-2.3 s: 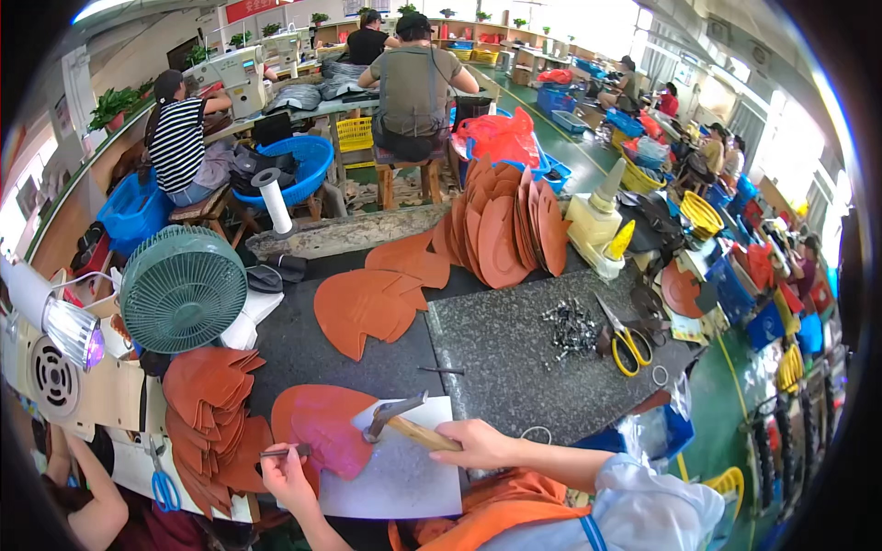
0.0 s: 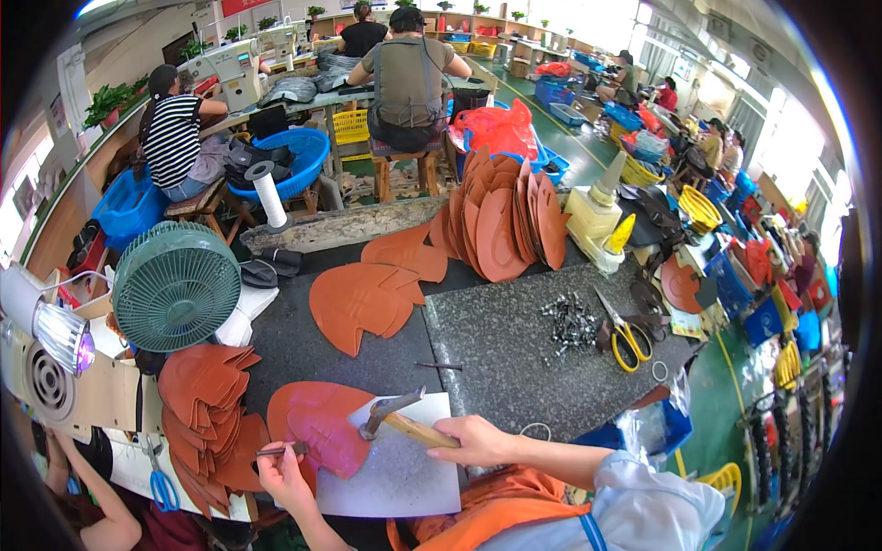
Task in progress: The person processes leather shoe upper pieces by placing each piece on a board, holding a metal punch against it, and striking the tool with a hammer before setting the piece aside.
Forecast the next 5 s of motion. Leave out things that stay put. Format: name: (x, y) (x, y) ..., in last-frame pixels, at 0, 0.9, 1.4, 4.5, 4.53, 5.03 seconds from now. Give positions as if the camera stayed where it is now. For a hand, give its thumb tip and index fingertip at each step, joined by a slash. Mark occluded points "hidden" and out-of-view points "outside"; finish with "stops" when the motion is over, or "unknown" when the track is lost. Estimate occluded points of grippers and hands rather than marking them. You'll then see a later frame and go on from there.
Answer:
wooden-handled hammer: (401, 422) (400, 444) (396, 440) (406, 444) (407, 442) (408, 433)
flat metal punch: hidden (286, 447) (285, 444) (295, 431) (295, 433) (287, 435)
right hand: (432, 454)/(446, 442) (448, 452)/(446, 430) (438, 436)/(446, 415) (453, 455)/(415, 428) (455, 454)/(418, 427) (447, 440)/(423, 414)

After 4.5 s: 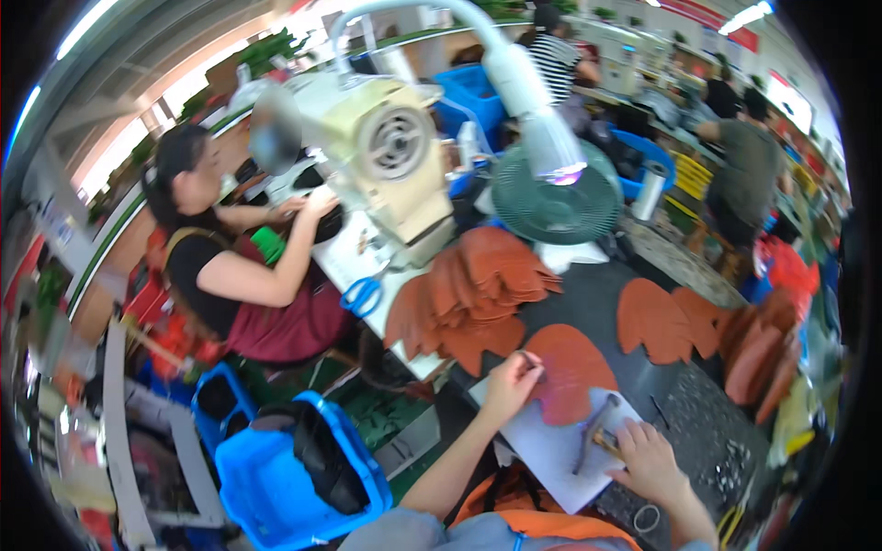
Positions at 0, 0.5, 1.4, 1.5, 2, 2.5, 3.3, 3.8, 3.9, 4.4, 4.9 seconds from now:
wooden-handled hammer: (598, 438) (597, 433) (589, 435) (591, 431) (603, 437) (599, 438) (569, 428) (563, 431) stops
flat metal punch: (531, 362) (523, 358) (505, 359) (509, 356) (529, 357) (530, 340) (513, 337) stops
left hand: (533, 369)/(531, 363) (533, 369)/(532, 362) (518, 361)/(515, 357) (515, 355)/(515, 351) (530, 357)/(534, 351) (537, 341)/(536, 336) (516, 337)/(518, 334) stops
right hand: (611, 474)/(619, 434) (610, 463)/(622, 430) (609, 457)/(623, 431) (610, 455)/(624, 430) (620, 461)/(629, 442) (602, 461)/(609, 447) (584, 461)/(600, 446) stops

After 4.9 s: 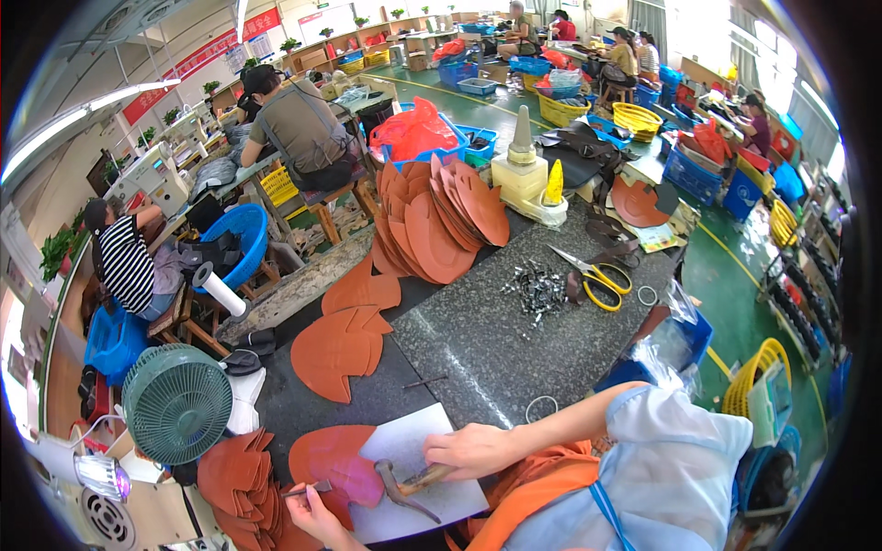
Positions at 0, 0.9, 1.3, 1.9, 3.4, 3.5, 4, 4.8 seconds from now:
wooden-handled hammer: (407, 489) (407, 489) (407, 488) (421, 493) (438, 444) stops
flat metal punch: (307, 490) (279, 492) (294, 491) (299, 483) (340, 479) stops
left hand: (307, 488)/(304, 485) (284, 490)/(281, 487) (296, 488)/(293, 487) (300, 489)/(299, 489) (342, 481)/(339, 474) (345, 482)/(342, 475) (348, 481)/(346, 476) (352, 479)/(350, 478)
right hand: (446, 478)/(439, 461) (449, 477)/(440, 461) (450, 475)/(441, 460) (458, 477)/(446, 466) (463, 450)/(457, 438) stops

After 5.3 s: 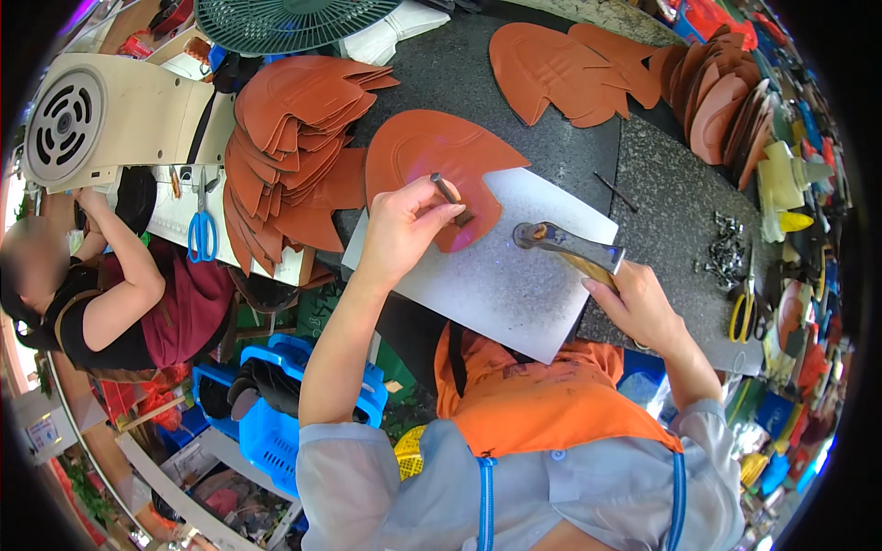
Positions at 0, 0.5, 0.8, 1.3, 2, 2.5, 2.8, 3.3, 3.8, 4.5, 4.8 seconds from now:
wooden-handled hammer: (575, 253) (594, 208) (587, 245) (632, 190) (553, 145) (547, 115) (442, 216) (465, 211) (461, 251) (574, 269) (579, 272)
flat metal punch: (452, 198) (450, 202) (452, 193) (458, 203) (379, 174) (265, 107) (364, 210) (367, 247) (348, 272) (455, 234) (466, 234)
brown leather shoe upper: (438, 168) (438, 168) (438, 168) (438, 168) (426, 164) (312, 82) (297, 97) stops
brown leather shoe upper: (547, 72) (547, 72) (547, 72) (547, 72) (547, 72) (552, 63) (462, 134) (454, 132) (448, 153) (456, 208) (456, 208)
brown leather shoe upper: hidden hidden hidden hidden hidden hidden (505, 124) (497, 116) (489, 123) (472, 123) (472, 123)
left hand: (456, 207)/(454, 202) (456, 208)/(453, 205) (457, 201)/(455, 198) (462, 217)/(457, 210) (373, 165)/(370, 164) (281, 103)/(275, 106) (369, 204)/(368, 199) (369, 245)/(369, 239) (347, 269)/(347, 261) (456, 241)/(459, 223) (472, 243)/(475, 232)
right hand: (591, 286)/(601, 272) (615, 256)/(620, 234) (612, 282)/(614, 258) (628, 240)/(636, 208) (592, 138)/(597, 120) (582, 124)/(576, 104) (510, 202)/(501, 187) (525, 203)/(502, 173) (517, 212)/(503, 194) (595, 311)/(587, 280) (602, 312)/(597, 280)

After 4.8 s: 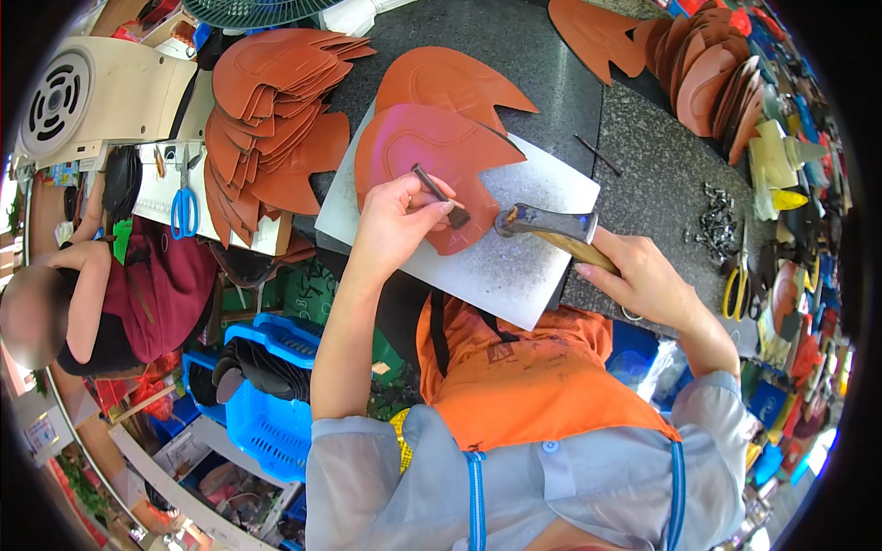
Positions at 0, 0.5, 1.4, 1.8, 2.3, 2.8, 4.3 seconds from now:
wooden-handled hammer: (558, 231) (572, 225) (574, 222) (613, 159) (507, 192) (417, 212) (567, 211)
flat metal punch: (440, 194) (441, 195) (442, 198) (452, 207) (377, 170) (178, 101) (427, 180)
brown leather shoe upper: (431, 165) (431, 165) (431, 165) (431, 165) (434, 172) (267, 75) (267, 75)
brown leather shoe upper: (448, 85) (448, 85) (448, 85) (448, 85) (448, 85) (420, 106) (419, 153)
left hand: (446, 203)/(449, 193) (445, 207)/(448, 198) (448, 211)/(449, 202) (459, 219)/(456, 213) (380, 171)/(373, 165) (202, 81)/(203, 84) (432, 186)/(436, 181)
right hand: (585, 273)/(578, 240) (596, 267)/(587, 234) (598, 263)/(590, 234) (615, 245)/(618, 197) (561, 189)/(568, 173) (487, 176)/(469, 150) (591, 244)/(595, 234)

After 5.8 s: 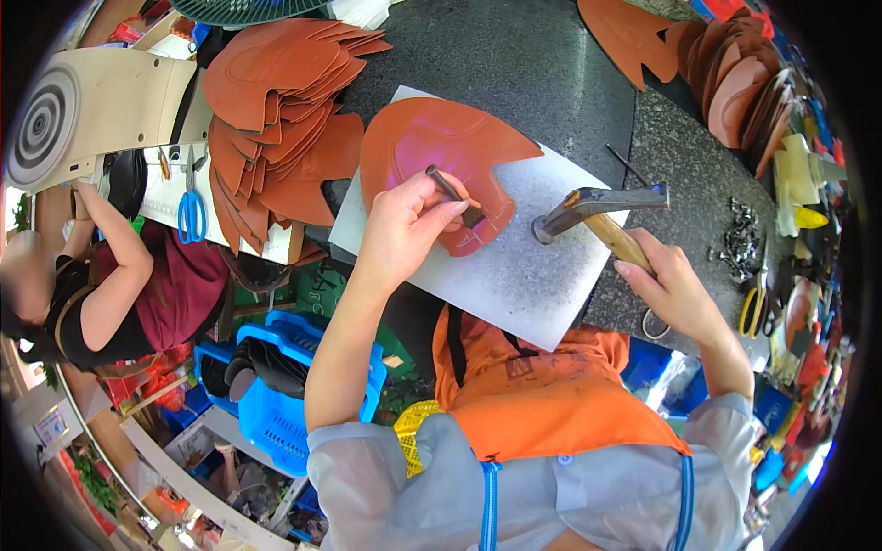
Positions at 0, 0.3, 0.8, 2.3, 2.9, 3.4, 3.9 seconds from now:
wooden-handled hammer: (601, 219) (601, 220) (602, 221) (570, 245) stops
flat metal punch: (455, 196) (454, 195) (455, 196) (254, 68) (308, 101) (431, 187) (436, 193)
brown leather shoe upper: (441, 161) (441, 161) (441, 161) (311, 82) (276, 63) stops
brown leather shoe upper: (627, 34) (627, 34) (627, 34) (628, 33) (427, 157) stops
left hand: (459, 204)/(462, 197) (458, 203)/(461, 195) (459, 205)/(462, 198) (265, 63)/(266, 66) (309, 95)/(314, 90) (436, 192)/(442, 178) (443, 197)/(446, 190)

